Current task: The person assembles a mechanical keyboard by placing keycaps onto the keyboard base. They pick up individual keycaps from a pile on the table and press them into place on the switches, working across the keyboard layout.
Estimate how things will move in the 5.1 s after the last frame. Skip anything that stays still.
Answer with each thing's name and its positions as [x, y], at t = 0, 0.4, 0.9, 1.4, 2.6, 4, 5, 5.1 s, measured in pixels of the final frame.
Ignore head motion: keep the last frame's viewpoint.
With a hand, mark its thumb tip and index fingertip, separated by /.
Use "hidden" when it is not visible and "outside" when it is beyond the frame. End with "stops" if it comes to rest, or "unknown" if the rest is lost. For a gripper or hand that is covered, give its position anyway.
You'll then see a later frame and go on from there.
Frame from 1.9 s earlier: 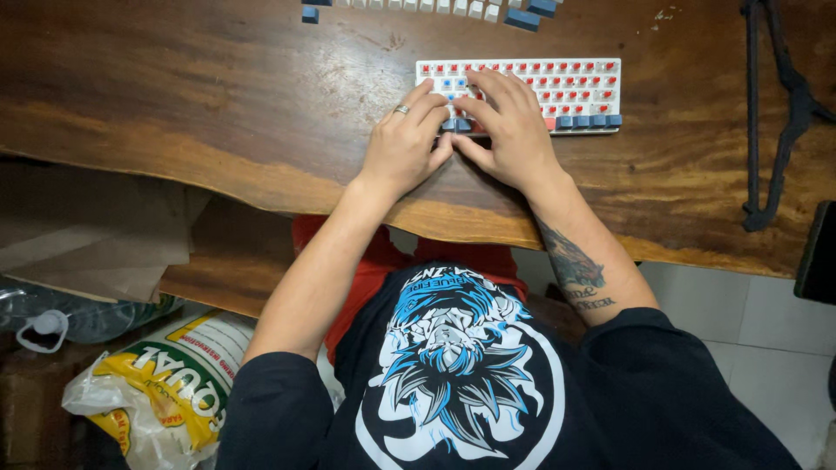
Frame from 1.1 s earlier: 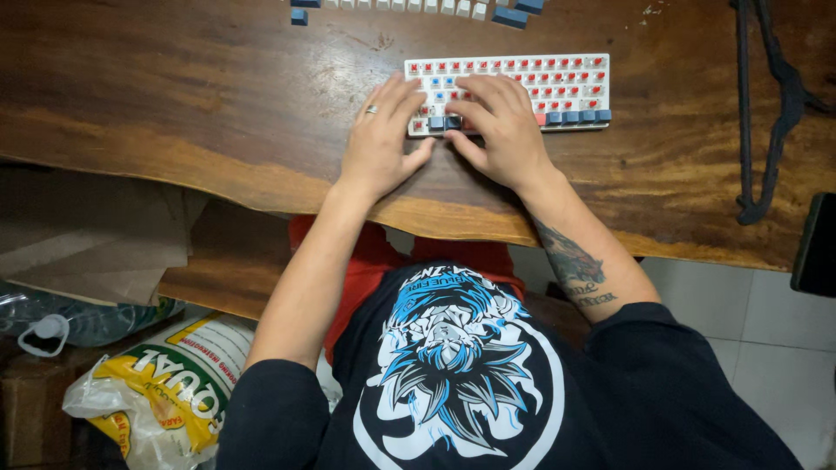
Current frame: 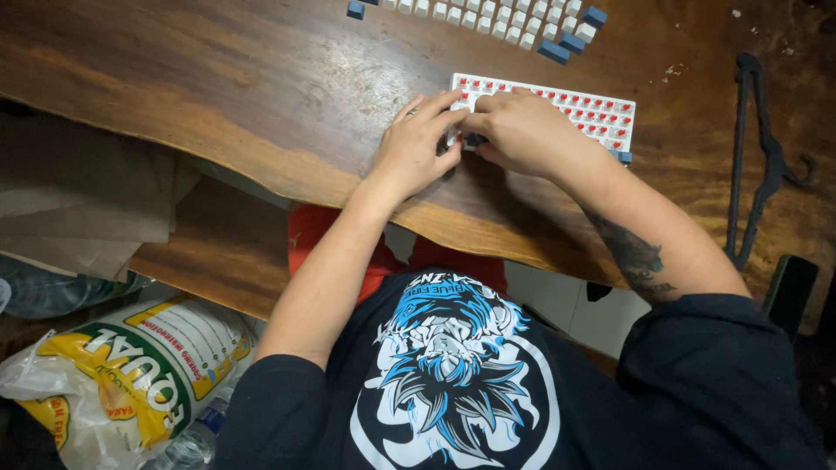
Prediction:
white mechanical keyboard: [541, 120] [539, 122] [540, 119] [545, 125] [552, 127] [560, 139] [527, 180] [527, 180]
small blue keycap: [472, 140] [472, 141] [476, 137] [479, 142] [482, 146] [481, 157] [455, 193] [455, 194]
left hand: [457, 144]/[466, 110] [455, 146]/[463, 109] [463, 151]/[468, 127] [472, 154]/[466, 137] [474, 157]/[471, 141] [468, 164]/[474, 145] [448, 203]/[449, 183] [448, 201]/[449, 183]
right hand: [482, 152]/[468, 135] [480, 158]/[464, 136] [492, 152]/[493, 126] [487, 158]/[495, 136] [486, 160]/[496, 141] [499, 173]/[495, 143] [459, 206]/[460, 186] [459, 206]/[461, 187]

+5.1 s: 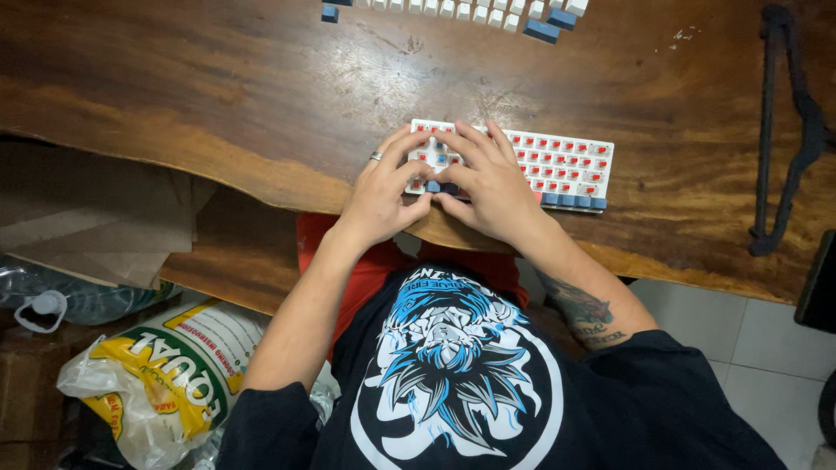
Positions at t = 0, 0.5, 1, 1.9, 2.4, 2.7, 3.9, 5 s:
white mechanical keyboard: [509, 166] [508, 165] [504, 163] [498, 160] [497, 161] [497, 163] [496, 163] [508, 109]
small blue keycap: [434, 187] [434, 183] [378, 97] hidden hidden hidden outside outside
left hand: [428, 194]/[426, 177] [428, 192]/[424, 174] [375, 105]/[370, 88] [375, 56]/[343, 12] [378, 60]/[345, 13] [383, 62]/[345, 8] [378, 58]/[314, 2] [439, 153]/[421, 63]
right hand: [441, 199]/[440, 179] [442, 196]/[442, 176] [428, 162]/[429, 117] [402, 146]/[402, 106] [398, 147]/[400, 106] [399, 148]/[401, 107] [399, 149]/[401, 108] [501, 152]/[482, 73]

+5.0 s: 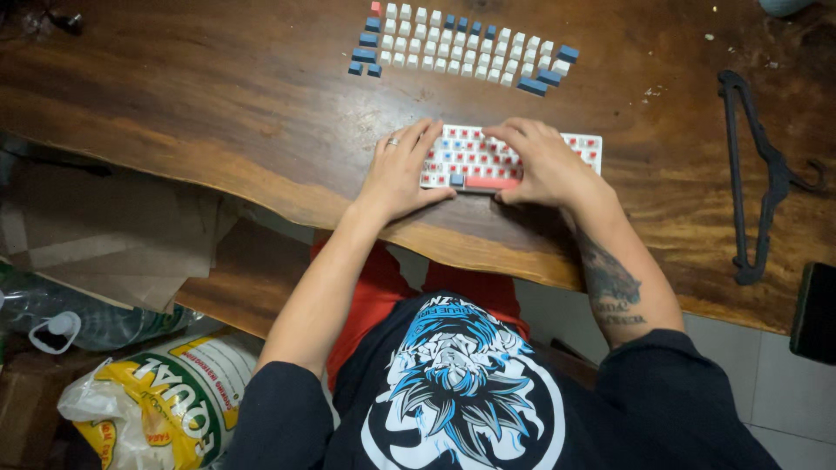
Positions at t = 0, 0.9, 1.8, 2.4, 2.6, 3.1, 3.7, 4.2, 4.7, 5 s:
left hand: [451, 198]/[438, 123] [448, 184]/[447, 170] [450, 189]/[450, 170] [452, 194]/[455, 175] stops
right hand: [505, 198]/[488, 133] [462, 184]/[465, 169] [496, 194]/[510, 176] [499, 202]/[513, 189] [503, 203]/[511, 190] [502, 203]/[510, 192] [482, 205]/[489, 180] [465, 196]/[467, 177] stops

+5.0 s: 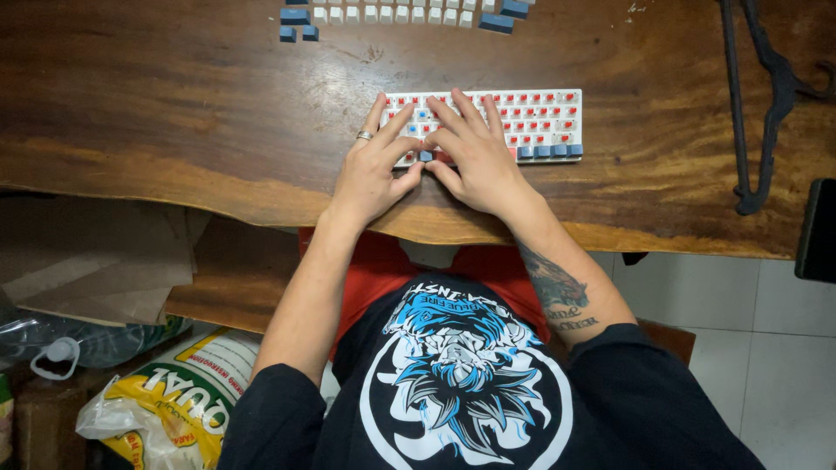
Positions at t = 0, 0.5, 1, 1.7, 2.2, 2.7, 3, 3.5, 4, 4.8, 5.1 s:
left hand: [418, 168]/[420, 148] [419, 168]/[421, 148] [417, 169]/[413, 153] [417, 168]/[415, 151] [418, 168]/[414, 150] [416, 168]/[414, 151] [418, 168]/[412, 142] [416, 165]/[412, 153] [416, 164]/[411, 152] [410, 160]/[405, 122] [412, 160]/[409, 132]

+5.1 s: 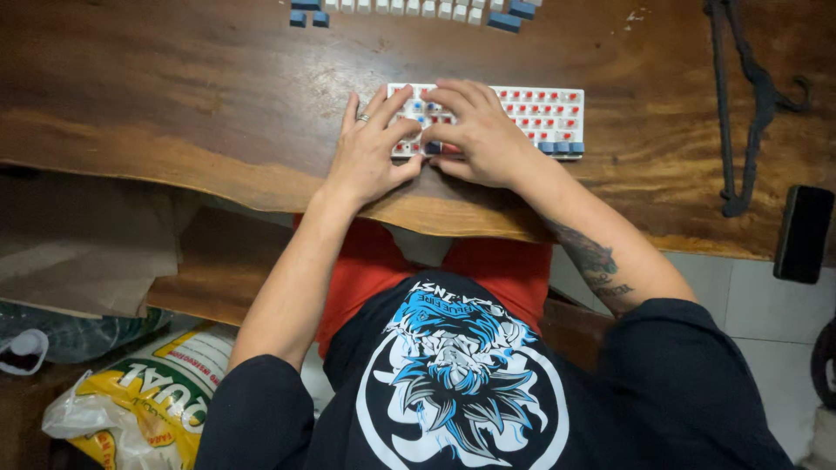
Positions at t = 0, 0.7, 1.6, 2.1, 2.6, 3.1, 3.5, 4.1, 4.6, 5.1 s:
left hand: [416, 159]/[415, 131] [420, 161]/[419, 129] [429, 161]/[431, 134] [428, 159]/[431, 135] [430, 160]/[433, 137] [421, 157]/[426, 137] [418, 157]/[417, 141] [415, 156]/[414, 144] stops
right hand: [439, 163]/[429, 141] [435, 161]/[428, 142] [439, 159]/[444, 131] [441, 159]/[442, 141] stops

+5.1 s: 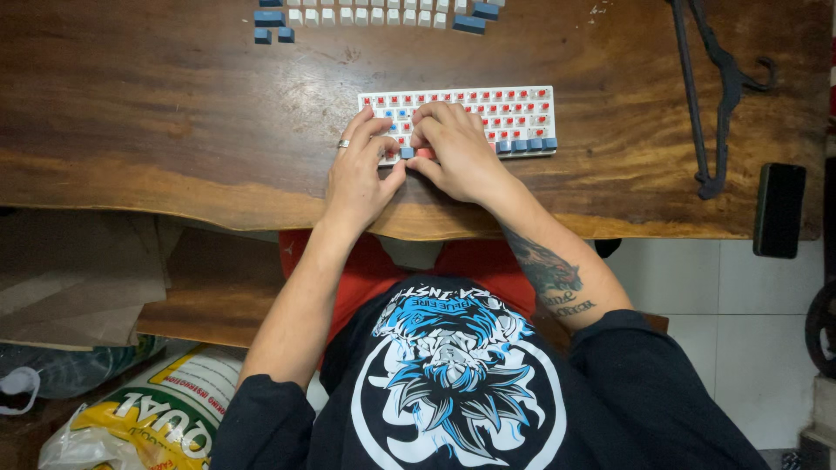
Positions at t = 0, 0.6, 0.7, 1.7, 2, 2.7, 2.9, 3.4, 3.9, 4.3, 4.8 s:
left hand: [399, 165]/[391, 154] [405, 164]/[402, 137] [408, 164]/[406, 141] [410, 161]/[408, 138] [411, 161]/[408, 137] [396, 165]/[391, 154] stops

